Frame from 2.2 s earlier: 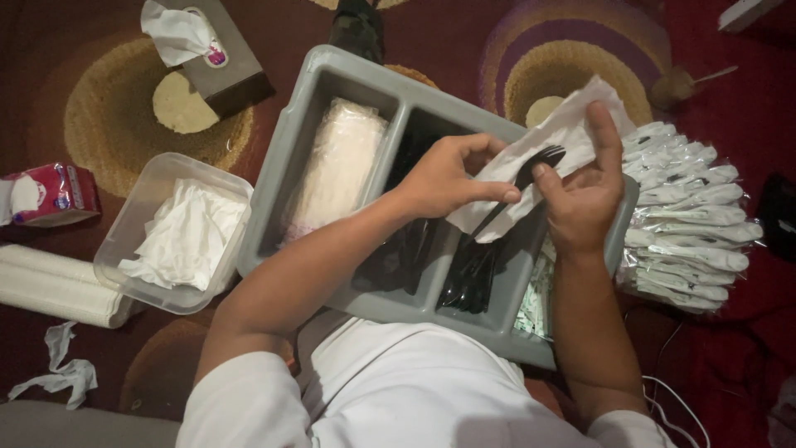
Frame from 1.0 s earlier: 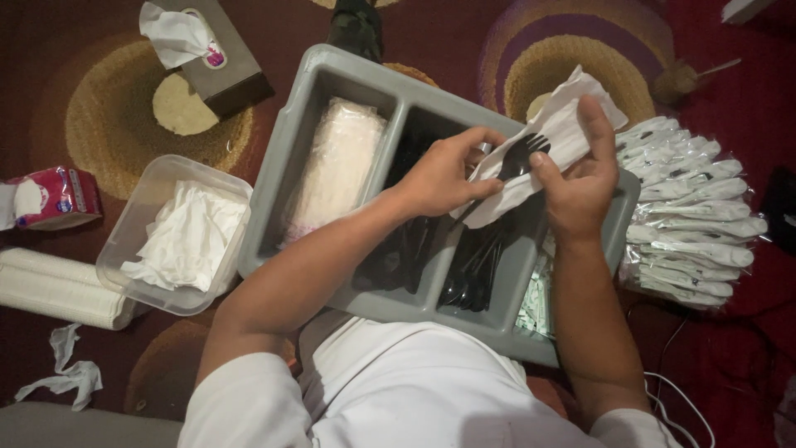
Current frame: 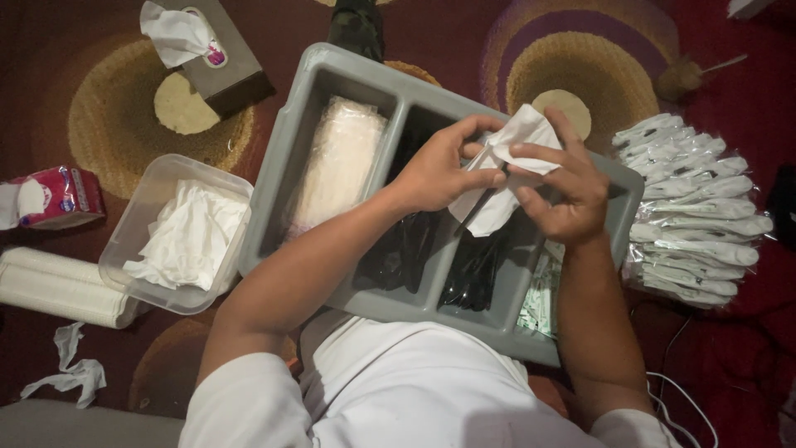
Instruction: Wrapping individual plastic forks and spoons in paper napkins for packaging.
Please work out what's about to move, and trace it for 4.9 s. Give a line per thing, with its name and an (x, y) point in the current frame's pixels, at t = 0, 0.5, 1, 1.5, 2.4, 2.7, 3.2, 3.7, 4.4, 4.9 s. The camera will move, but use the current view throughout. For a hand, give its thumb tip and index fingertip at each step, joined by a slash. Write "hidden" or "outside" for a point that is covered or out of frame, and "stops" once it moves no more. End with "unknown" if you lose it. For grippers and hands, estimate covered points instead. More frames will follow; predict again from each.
white paper napkin: (510, 168) (519, 166) (517, 179) (513, 179) (516, 148) (525, 143) (505, 161) (513, 168) (504, 168) (498, 172)
left hand: (500, 179)/(504, 128) (507, 177)/(528, 113) (506, 190)/(517, 105) (509, 191)/(532, 111) (506, 168)/(498, 91) (512, 172)/(505, 108) (504, 141)/(497, 126) (506, 152)/(507, 141) (490, 150)/(502, 137) (491, 149)/(500, 136)
right hand: (513, 185)/(511, 171) (567, 212)/(560, 196) (544, 150)/(552, 138) (535, 157)/(540, 144) (512, 156)/(512, 139) (518, 157)/(529, 136) (489, 171)/(503, 164) (491, 166)/(497, 169) (508, 169)/(513, 141) (515, 165)/(507, 146)

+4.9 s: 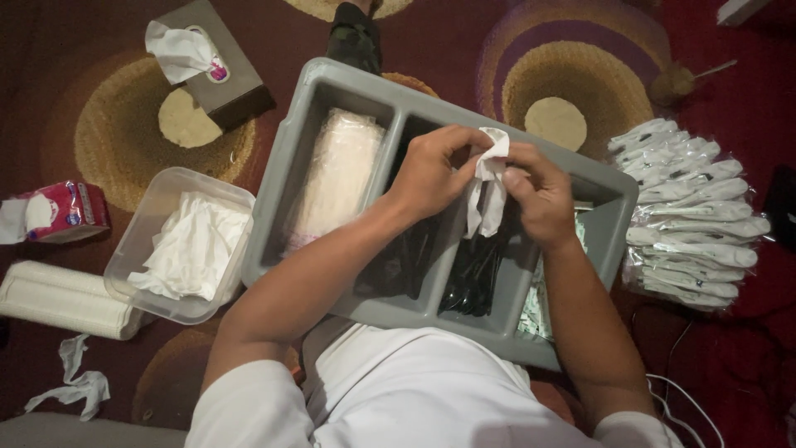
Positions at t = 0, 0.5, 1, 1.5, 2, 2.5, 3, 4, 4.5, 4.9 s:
white paper napkin: (489, 180) (484, 180) (481, 179) (480, 181) (478, 179) (483, 183) (484, 180) (485, 181) (516, 149) (523, 144)
left hand: (481, 158)/(489, 145) (495, 169)/(492, 144) (481, 154)/(488, 145) (474, 153)/(472, 117) (474, 147)/(468, 128) (481, 155)/(478, 139) (479, 161)/(483, 142) (490, 166)/(485, 145) (493, 188)/(493, 165) (490, 175)/(494, 162)
right hand: (506, 173)/(498, 155) (499, 175)/(496, 152) (490, 178)/(489, 153) (499, 179)/(503, 156) (491, 178)/(501, 165) (492, 175)/(485, 162) (500, 170)/(490, 159) (486, 178)/(496, 150) (521, 152)/(538, 128) (532, 145)/(548, 125)

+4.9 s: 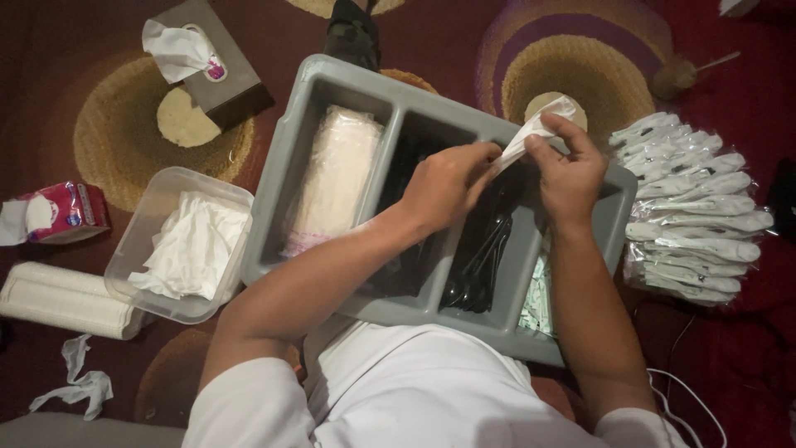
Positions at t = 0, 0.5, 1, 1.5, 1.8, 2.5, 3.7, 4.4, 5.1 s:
white paper napkin: (525, 138) (523, 140) (527, 135) (533, 142) (537, 143) (553, 136) (579, 113) (586, 114) (501, 162)
left hand: (491, 170)/(495, 157) (483, 161)/(497, 157) (485, 165)/(486, 160) (493, 161)/(497, 170) (495, 162)/(500, 160) (499, 175)/(502, 168) (417, 108)/(390, 119) (340, 111)/(341, 112) (434, 126)/(432, 103)
right hand: (534, 139)/(550, 118) (537, 135)/(555, 114) (534, 135)/(554, 115) (538, 141)/(567, 121) (546, 143)/(574, 121) (553, 135)/(585, 116) (556, 143)/(615, 92) (562, 140)/(628, 91) (483, 211)/(525, 122)

